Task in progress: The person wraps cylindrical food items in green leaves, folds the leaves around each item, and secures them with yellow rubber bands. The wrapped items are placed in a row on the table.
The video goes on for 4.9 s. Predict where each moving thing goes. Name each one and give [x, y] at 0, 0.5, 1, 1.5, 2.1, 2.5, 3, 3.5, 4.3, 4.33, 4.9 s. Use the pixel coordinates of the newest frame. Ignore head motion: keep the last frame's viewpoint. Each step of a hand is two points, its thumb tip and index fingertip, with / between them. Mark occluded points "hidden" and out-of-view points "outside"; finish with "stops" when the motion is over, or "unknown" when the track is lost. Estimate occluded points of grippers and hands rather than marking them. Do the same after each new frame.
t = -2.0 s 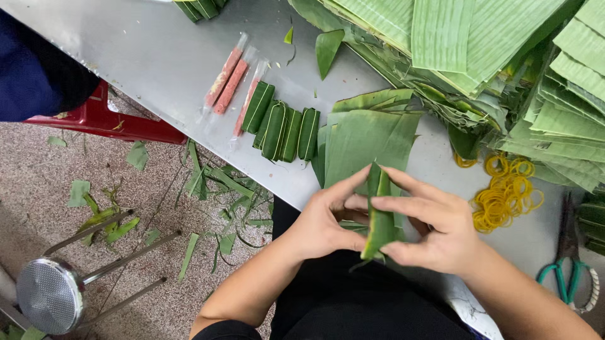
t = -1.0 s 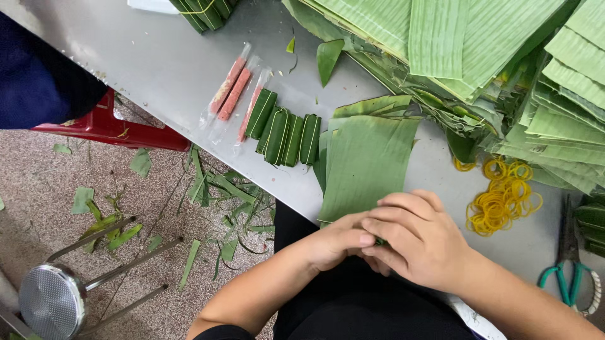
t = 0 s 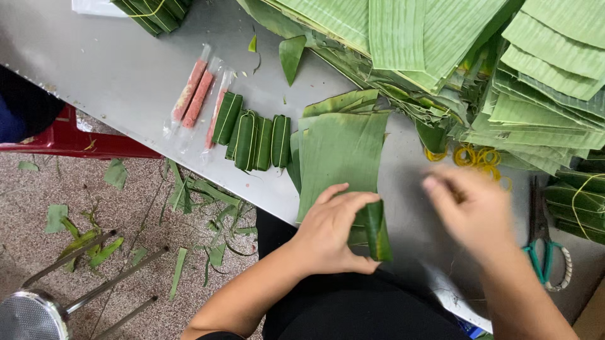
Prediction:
green leaf-wrapped roll: [377, 229] [376, 234] [358, 237] [345, 205] [352, 215] [358, 223] [269, 157] hidden hidden hidden [271, 142]
narrow pale banana leaf strip: [397, 34] [397, 34] [397, 34] [397, 34] [397, 34] [397, 34] [397, 34] [251, 144] [295, 180] [275, 200] hidden
large pale banana leaf sheet: [454, 30] [454, 30] [454, 30] [454, 30] [454, 30] [454, 30] [454, 30] [454, 30] [338, 80] [330, 91] [394, 78]
yellow rubber band: hidden hidden [368, 216] [361, 218] [354, 221] [377, 231] hidden hidden hidden hidden hidden
left hand: [378, 263]/[378, 196] [374, 270]/[372, 195] [352, 269]/[348, 193] [339, 230]/[357, 176] [367, 244]/[330, 178] [364, 268]/[358, 184] [282, 184]/[260, 130] [264, 151]/[276, 114] [249, 129]/[267, 110] [251, 131]/[269, 112] [185, 125]/[189, 122]
right hand: [430, 185]/[428, 176] [476, 176]/[482, 171] [383, 197]/[376, 204] [357, 250]/[357, 231] [373, 223]/[350, 196] [375, 219]/[358, 196] [365, 104]/[370, 79] [323, 194]/[317, 186] [415, 115]/[408, 122] [417, 115]/[412, 122] [458, 108]/[435, 92]

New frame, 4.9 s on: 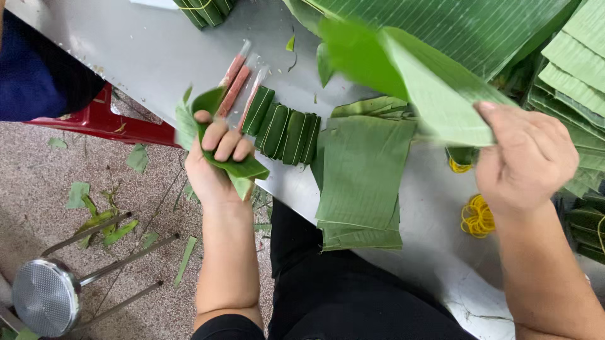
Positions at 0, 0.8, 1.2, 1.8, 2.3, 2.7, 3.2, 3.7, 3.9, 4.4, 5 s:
pink sausage in plastic sleeve: [251, 100] [251, 100] [251, 100] [251, 100] [251, 100] [251, 100] [248, 125] [361, 194] [363, 191] hidden hidden
large pale banana leaf sheet: [430, 85] [535, 40] [431, 32] [436, 50] stops
torn banana leaf piece: [217, 137] [151, 159] [268, 138] [365, 214] [375, 220] [363, 175] [363, 178] [364, 175] [364, 175] [369, 166] hidden
left hand: [217, 114]/[221, 110] [150, 144]/[144, 135] [292, 179]/[305, 161] [354, 183]/[373, 185] [370, 225]/[368, 207] [245, 108]/[240, 103] [264, 148]/[251, 118] [334, 192]/[333, 197] [343, 194]/[334, 194] [362, 190]/[363, 173] [348, 198]/[358, 184]
right hand: [492, 120]/[470, 103] [577, 81]/[566, 43] [403, 99]/[455, 42] [371, 285]/[351, 223] [385, 211]/[382, 200] [360, 209]/[342, 190] [352, 216]/[348, 188] [389, 199]/[390, 206] [386, 194]/[396, 197] [376, 195]/[375, 178] [380, 195]/[374, 175]

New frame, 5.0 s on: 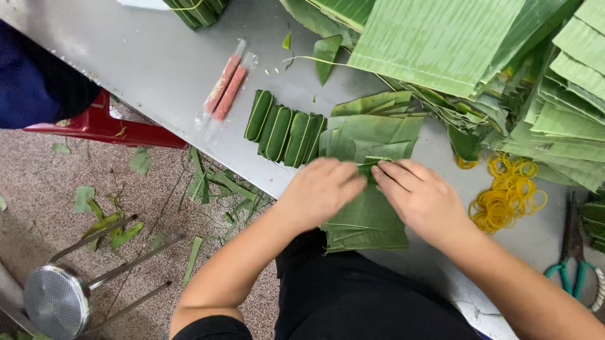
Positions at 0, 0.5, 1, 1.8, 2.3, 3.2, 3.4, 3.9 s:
green leaf-wrapped roll: [367, 172] [358, 181] [361, 181] [371, 186] [367, 178] [361, 204] [350, 203] [380, 215]
left hand: [350, 195]/[360, 181] [342, 227]/[348, 209] [337, 219]/[353, 200] [367, 202]/[366, 185] [359, 191]/[360, 172] [369, 217]/[369, 186] [367, 210]/[358, 185] [369, 253]/[367, 171]
right hand: [382, 191]/[375, 171] [376, 200]/[368, 180] [370, 222]/[371, 180] [377, 199]/[374, 178] [379, 187]/[373, 168] [379, 198]/[366, 168] [375, 234]/[367, 199] [389, 248]/[380, 201]

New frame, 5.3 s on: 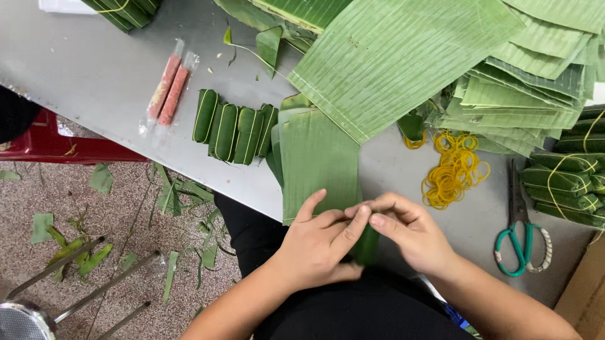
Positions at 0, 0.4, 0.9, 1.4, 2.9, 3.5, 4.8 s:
green leaf-wrapped roll: [366, 241] [351, 223] [341, 218] [327, 214] [310, 225] [344, 231] [246, 142]
large pale banana leaf sheet: [399, 59] [399, 59] [399, 59] [399, 59] [399, 59] [399, 59] [392, 82]
yellow rubber band: hidden hidden hidden [346, 212] [357, 196] [369, 238] hidden
left hand: [356, 266]/[366, 207] [355, 252]/[341, 188] [340, 261]/[331, 179] [328, 261]/[325, 173] [344, 236]/[289, 202] [355, 270]/[342, 188] [195, 167]/[192, 152]
right hand: [374, 218]/[361, 214] [438, 157]/[447, 152] [433, 173]/[435, 171] [353, 203]/[349, 193] [400, 193]/[353, 173] [367, 247]/[346, 200] [413, 138]/[414, 151]

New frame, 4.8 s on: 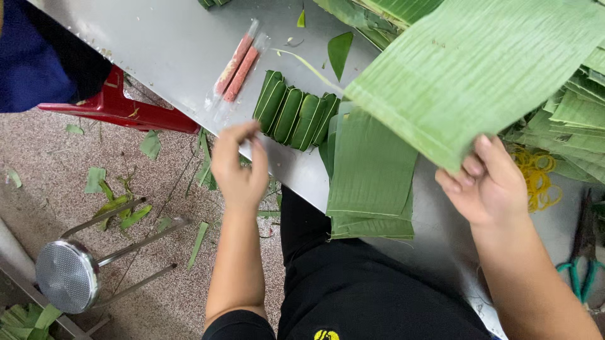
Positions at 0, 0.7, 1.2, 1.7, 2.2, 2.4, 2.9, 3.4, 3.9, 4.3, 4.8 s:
pink sausage in plastic sleeve: [241, 74] [241, 74] [241, 74] [241, 74] [241, 74] [241, 74] [241, 74] [249, 65] [287, 152] [370, 186] [381, 184]
large pale banana leaf sheet: [477, 76] [406, 175] [373, 160] [148, 176] [289, 203] [381, 209] [385, 240] [376, 152] [375, 158] stops
left hand: [253, 139]/[253, 123] [334, 173]/[345, 171] [366, 174]/[381, 158] [125, 159]/[149, 155] [280, 225]/[284, 214] [350, 190]/[366, 181] [385, 237]/[383, 226] [247, 82]/[240, 68] [291, 160]/[290, 139] [334, 183]/[344, 189] [367, 209]/[371, 183]
right hand: [483, 139]/[481, 154] [477, 177]/[468, 175] [385, 208]/[440, 143] [529, 141]/[537, 163] [349, 239]/[335, 186] [378, 227]/[374, 206] [387, 219]/[404, 213] [372, 193]/[354, 174] [365, 198]/[360, 170] [400, 186]/[395, 200] [390, 211]/[385, 187]

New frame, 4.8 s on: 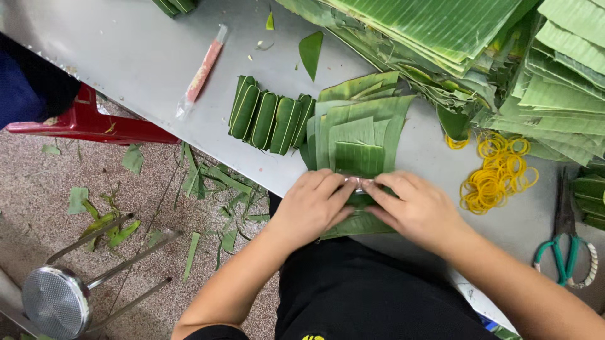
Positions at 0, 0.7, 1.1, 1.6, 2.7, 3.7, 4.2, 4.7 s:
green leaf-wrapped roll: hidden [360, 164] [352, 168] [361, 178] [360, 151] [341, 189] [363, 203] [375, 215]
left hand: [350, 209]/[351, 183] [350, 174]/[348, 162] [344, 215]/[351, 196] [352, 177]/[347, 171] [354, 163]/[352, 147] [353, 196]/[348, 168] [352, 246]/[353, 162] [358, 226]/[377, 191]
right hand: [373, 210]/[366, 186] [373, 179]/[370, 166] [370, 185]/[363, 166] [369, 193]/[370, 176] [369, 164]/[368, 148] [360, 208]/[355, 174] [364, 241]/[355, 190] [371, 237]/[360, 218]

